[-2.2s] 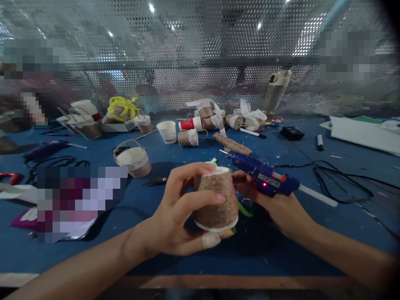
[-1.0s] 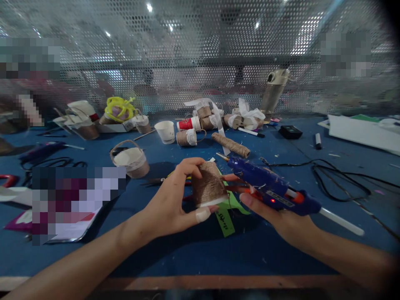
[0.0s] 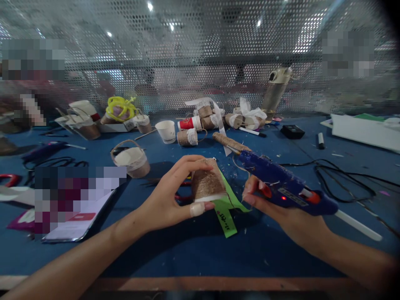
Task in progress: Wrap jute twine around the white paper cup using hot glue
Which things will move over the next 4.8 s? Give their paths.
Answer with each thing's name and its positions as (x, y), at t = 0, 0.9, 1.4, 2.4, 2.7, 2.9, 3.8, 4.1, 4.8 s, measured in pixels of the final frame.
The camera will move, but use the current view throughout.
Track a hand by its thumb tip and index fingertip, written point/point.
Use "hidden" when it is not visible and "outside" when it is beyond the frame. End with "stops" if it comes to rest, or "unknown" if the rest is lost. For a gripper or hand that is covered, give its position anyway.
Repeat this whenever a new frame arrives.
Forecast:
twine-wrapped paper cup: (208, 181) (194, 180) (194, 181) (193, 184) (192, 184) (192, 184) (189, 178) (194, 176) (191, 169)
blue hot glue gun: (284, 183) (292, 217) (291, 224) (287, 230) (286, 228) (287, 228) (282, 214) (290, 196) (289, 191)
left hand: (212, 207)/(213, 171) (199, 221)/(184, 151) (205, 220)/(194, 155) (208, 224)/(199, 159) (204, 227)/(194, 158) (203, 227)/(194, 158) (196, 224)/(184, 148) (203, 221)/(182, 149) (204, 201)/(175, 142)
right hand: (243, 195)/(252, 192) (259, 219)/(279, 220) (263, 221)/(279, 219) (266, 209)/(277, 219) (268, 214)/(278, 217) (268, 215)/(279, 217) (262, 211)/(278, 213) (255, 197)/(261, 199) (255, 208)/(244, 213)

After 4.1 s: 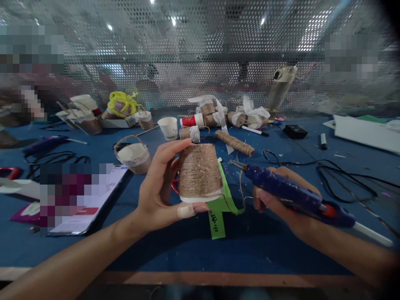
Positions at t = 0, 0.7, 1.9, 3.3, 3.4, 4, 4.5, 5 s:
twine-wrapped paper cup: (200, 172) (197, 166) (205, 174) (218, 177) (219, 180) (224, 181) (224, 183) (210, 176)
blue hot glue gun: (295, 194) (295, 189) (301, 184) (285, 181) (285, 185) (275, 197) (279, 207) (295, 215)
left hand: (207, 217)/(188, 144) (210, 197)/(182, 138) (210, 204)/(200, 149) (220, 204)/(213, 155) (223, 205)/(216, 157) (224, 211)/(223, 161) (226, 214)/(222, 162) (208, 209)/(205, 151)
right hand: (259, 195)/(266, 197) (260, 206)/(248, 210) (256, 188)/(268, 184) (249, 186)/(252, 179) (246, 193)/(248, 176) (243, 201)/(247, 186) (246, 203)/(257, 201) (265, 212)/(281, 215)

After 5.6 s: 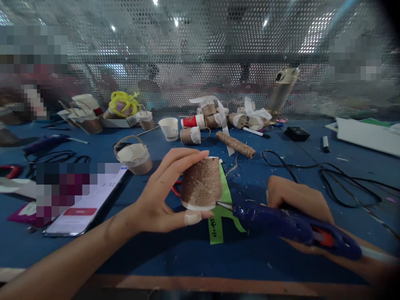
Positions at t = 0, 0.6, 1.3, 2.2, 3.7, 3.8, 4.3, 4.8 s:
twine-wrapped paper cup: (201, 183) (203, 186) (199, 181) (217, 179) (206, 174) (207, 175) (212, 175) (213, 175)
blue hot glue gun: (295, 227) (297, 233) (298, 224) (264, 172) (299, 170) (297, 171) (294, 175) (295, 176)
left hand: (208, 216)/(209, 155) (211, 221)/(210, 158) (200, 220)/(193, 149) (220, 218)/(197, 152) (210, 203)/(199, 150) (210, 205)/(199, 150) stops
right hand: (271, 207)/(284, 218) (268, 202)/(285, 222) (270, 207)/(287, 217) (247, 185)/(236, 173) (258, 181)/(261, 187) (257, 180)/(260, 186) (254, 185)/(259, 190) (250, 186)/(257, 191)

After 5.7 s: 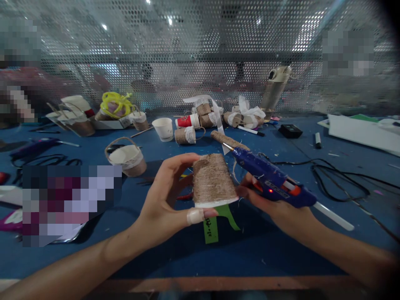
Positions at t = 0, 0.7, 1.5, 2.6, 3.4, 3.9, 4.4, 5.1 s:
twine-wrapped paper cup: (213, 181) (219, 192) (216, 192) (229, 248) (210, 194) (207, 191) (205, 184) (196, 174)
blue hot glue gun: (274, 178) (260, 172) (262, 177) (256, 176) (357, 177) (269, 179) (278, 184) (305, 195)
jute twine spool: (230, 142) (230, 142) (230, 142) (228, 146) (260, 145) (271, 142) stops
left hand: (213, 215)/(197, 161) (221, 226)/(218, 168) (220, 224)/(218, 164) outside/(226, 195) (213, 220)/(219, 174) (217, 220)/(212, 175) (213, 217)/(211, 166) (205, 203)/(201, 154)
right hand: (238, 188)/(247, 185) (235, 187)/(235, 178) (236, 189)/(237, 173) (238, 190)/(233, 175) (288, 172)/(278, 167) (248, 183)/(252, 178) (246, 195)/(248, 193) (262, 194)/(276, 202)

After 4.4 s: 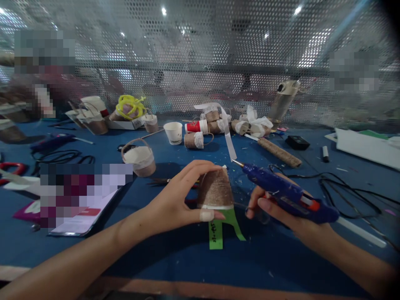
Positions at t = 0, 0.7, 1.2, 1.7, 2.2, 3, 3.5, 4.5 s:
twine-wrapped paper cup: (216, 189) (210, 179) (209, 180) (209, 182) (209, 184) (204, 182) (213, 183) (221, 187)
blue hot glue gun: (289, 194) (317, 207) (304, 229) (301, 241) (304, 242) (297, 230) (300, 192) (286, 191)
left hand: (222, 222)/(223, 172) (216, 207)/(216, 160) (211, 215)/(205, 155) (215, 215)/(215, 158) (208, 221)/(205, 157) (201, 227)/(198, 149) (212, 218)/(211, 158) (224, 215)/(219, 165)
right hand: (256, 203)/(257, 201) (272, 203)/(287, 212) (275, 230)/(285, 232) (278, 229)/(288, 229) (282, 223)/(294, 228) (269, 221)/(285, 223) (260, 200)/(260, 190) (253, 200)/(258, 205)

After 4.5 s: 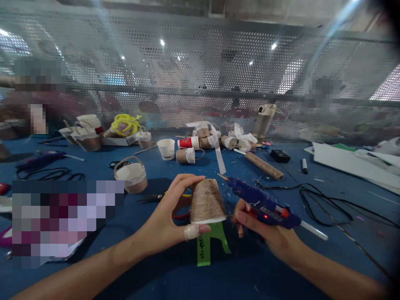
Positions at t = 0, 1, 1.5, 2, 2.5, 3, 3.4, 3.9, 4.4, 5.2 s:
twine-wrapped paper cup: (208, 202) (208, 201) (213, 209) (205, 203) (196, 215) (195, 239) (199, 251) (201, 238) (202, 219) (213, 212)
blue hot glue gun: (264, 203) (258, 194) (252, 205) (254, 207) (255, 199) (260, 201) (259, 201) (257, 201) (258, 202) (261, 206)
green paper scrap with writing: (211, 233) (211, 233) (211, 233) (211, 233) (211, 233) (210, 264) (220, 266) (195, 283) (194, 261) (209, 255)
left hand: (210, 229)/(206, 181) (209, 220)/(206, 180) (214, 232)/(211, 185) (201, 218)/(203, 181) (163, 234)/(200, 182) (161, 223)/(209, 202) (185, 234)/(217, 218) (185, 208)/(213, 211) (185, 209)/(208, 194) (212, 244)/(211, 192)
right hand: (236, 213)/(242, 218) (236, 201)/(236, 198) (228, 228)/(231, 192) (233, 214)/(234, 198) (238, 204)/(239, 201) (237, 205)/(245, 205) (237, 204)/(245, 207) (237, 206)/(245, 207) (238, 206)/(244, 208) (236, 211)/(232, 202)

